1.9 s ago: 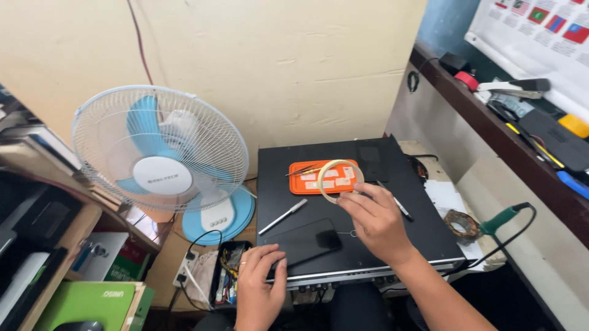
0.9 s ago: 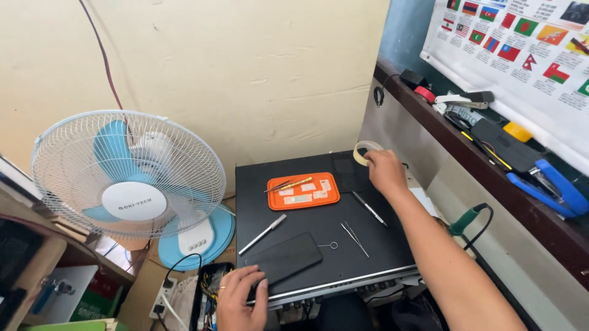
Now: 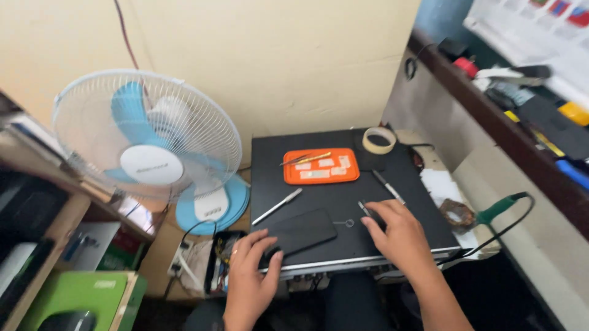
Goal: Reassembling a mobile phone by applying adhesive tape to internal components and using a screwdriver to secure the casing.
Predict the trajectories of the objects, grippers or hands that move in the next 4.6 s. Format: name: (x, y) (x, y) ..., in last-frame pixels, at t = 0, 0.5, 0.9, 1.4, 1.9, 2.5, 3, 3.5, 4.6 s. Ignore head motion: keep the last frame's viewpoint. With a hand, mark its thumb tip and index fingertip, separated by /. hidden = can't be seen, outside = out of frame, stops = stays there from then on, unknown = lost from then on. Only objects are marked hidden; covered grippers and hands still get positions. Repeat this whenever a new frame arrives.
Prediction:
black smartphone without back cover: (296, 234) (301, 234) (302, 234) (293, 197) (283, 211) (280, 215) (281, 216) (282, 218) (282, 222)
metal tweezers: (368, 212) (362, 208) (363, 208) (355, 205) (368, 211) stops
left hand: (278, 253)/(274, 240) (298, 260)/(296, 218) (301, 253)/(296, 216) (290, 220)/(288, 200) (270, 217)/(285, 205) (259, 215)/(282, 201) (260, 213)/(281, 202) (259, 217)/(286, 209) (278, 225)/(288, 208)
right hand: (366, 220)/(366, 206) (372, 212)/(367, 206) (370, 215)/(369, 207) (361, 214)/(357, 208) (292, 238)/(287, 221) (298, 232)/(293, 221) (310, 223)/(296, 222) (326, 218)/(318, 211) (350, 218)/(344, 213)

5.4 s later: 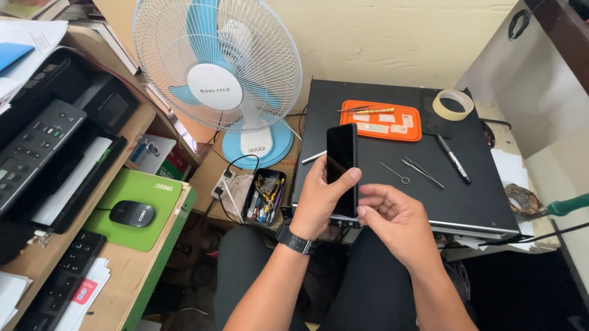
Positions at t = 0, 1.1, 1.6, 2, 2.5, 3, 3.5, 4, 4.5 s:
black smartphone without back cover: (342, 169) (349, 173) (352, 172) stops
left hand: (363, 169)/(344, 152) (370, 181)/(349, 150) (375, 180)/(355, 147) (377, 181)/(356, 147) (379, 184)/(353, 146) (381, 186)/(356, 147) (345, 153)/(348, 151) (365, 168)/(354, 149) (373, 188)/(358, 148)
right hand: (362, 210)/(362, 189) (359, 210)/(366, 168) (359, 216)/(369, 167) (359, 218)/(372, 167) (359, 215)/(371, 169) (361, 206)/(371, 168) (360, 193)/(388, 132) (368, 178)/(377, 134) (376, 171)/(378, 144)

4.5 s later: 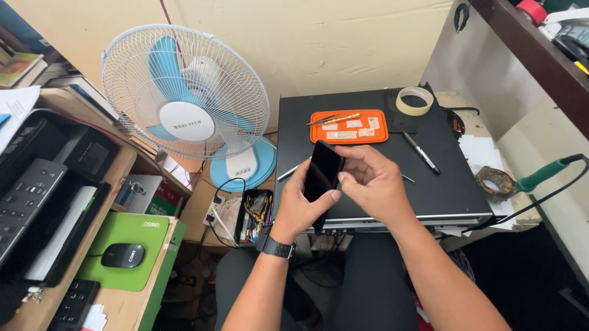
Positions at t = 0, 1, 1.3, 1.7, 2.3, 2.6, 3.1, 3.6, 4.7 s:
black smartphone without back cover: (323, 178) (323, 181) (331, 179) (326, 135) (314, 164) (312, 164) (312, 167) (326, 174) (330, 156)
left hand: (340, 192)/(322, 157) (326, 206)/(331, 153) (322, 201)/(334, 151) (313, 140)/(288, 112) (308, 136)/(285, 131) (312, 137)/(283, 125) (323, 153)/(293, 121) (320, 155)/(315, 126) (339, 177)/(333, 118)
right hand: (342, 176)/(339, 150) (356, 189)/(354, 179) (360, 182)/(342, 157) (358, 172)/(354, 146) (340, 195)/(330, 190) (336, 197)/(327, 196) (329, 206)/(332, 173) (339, 183)/(340, 143) (351, 161)/(352, 143)

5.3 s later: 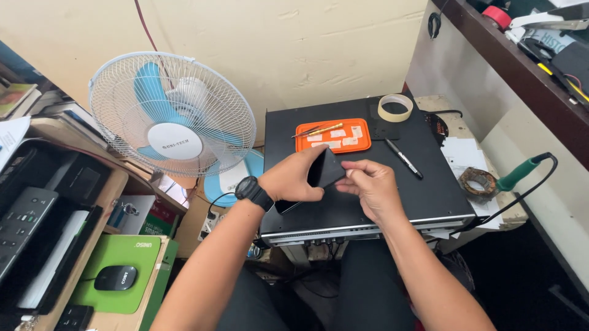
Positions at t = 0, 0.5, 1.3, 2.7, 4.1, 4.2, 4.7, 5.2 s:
black smartphone without back cover: (320, 173) (330, 185) (332, 190) (315, 185) (325, 159) (324, 157) (316, 159) (316, 162)
left hand: (325, 192)/(329, 142) (312, 205)/(335, 149) (314, 211)/(337, 154) (312, 196)/(331, 177) (332, 178)/(328, 133) (334, 179)/(327, 134) (330, 182)/(317, 140) (331, 182)/(317, 145)
right hand: (347, 174)/(343, 163) (347, 190)/(340, 154) (346, 179)/(341, 173) (339, 195)/(337, 190) (344, 160)/(341, 146) (344, 161)/(339, 149) (338, 164)/(334, 158) (337, 168)/(334, 161)

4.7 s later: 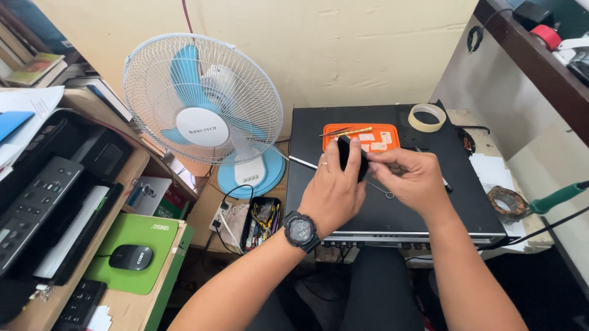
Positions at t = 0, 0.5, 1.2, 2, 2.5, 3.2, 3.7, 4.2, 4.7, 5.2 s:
black smartphone without back cover: (351, 158) (350, 161) (343, 175) (342, 172) (345, 170) (323, 181) (325, 185) (328, 193) (326, 196) (326, 198)
left hand: (360, 183)/(355, 139) (361, 183)/(354, 144) (349, 192)/(342, 148) (348, 179)/(340, 153) (345, 176)/(339, 146) (296, 180)/(300, 151) (294, 175)/(330, 161) (298, 182)/(333, 169) (303, 183)/(339, 173) (302, 184)/(334, 172)
right hand: (374, 165)/(370, 158) (371, 169)/(370, 162) (357, 178)/(357, 166) (357, 177)/(354, 168) (352, 174)/(364, 158) (322, 200)/(321, 182) (314, 204)/(322, 188) (316, 212)/(324, 196) (318, 217)/(324, 202) (329, 214)/(326, 206)

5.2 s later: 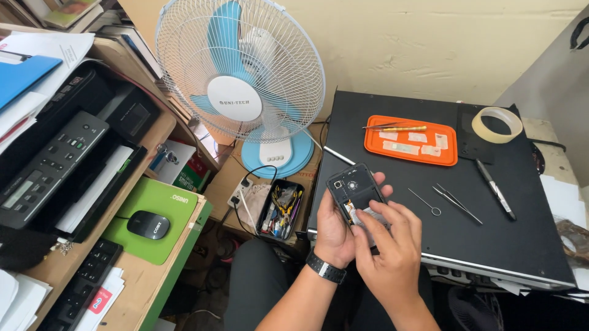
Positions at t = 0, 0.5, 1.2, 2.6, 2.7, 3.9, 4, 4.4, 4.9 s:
black smartphone without back cover: (360, 202) (361, 200) (370, 192) (366, 177) (366, 178) (367, 186) (371, 191) (365, 196) (366, 207)
left hand: (334, 181)/(373, 174) (330, 180)/(361, 169) (370, 202)/(362, 168) (380, 197)/(350, 146) (379, 199)/(351, 146) (365, 211)/(344, 170) (364, 218)/(348, 172) (357, 226)/(347, 174) (361, 241)/(355, 182)
right hand: (361, 223)/(359, 213) (367, 228)/(364, 209) (386, 216)/(380, 200) (386, 190)/(385, 168) (385, 191)/(386, 169) (354, 216)/(339, 207) (361, 214)/(343, 203) (357, 217)/(346, 197) (389, 211)/(352, 187)

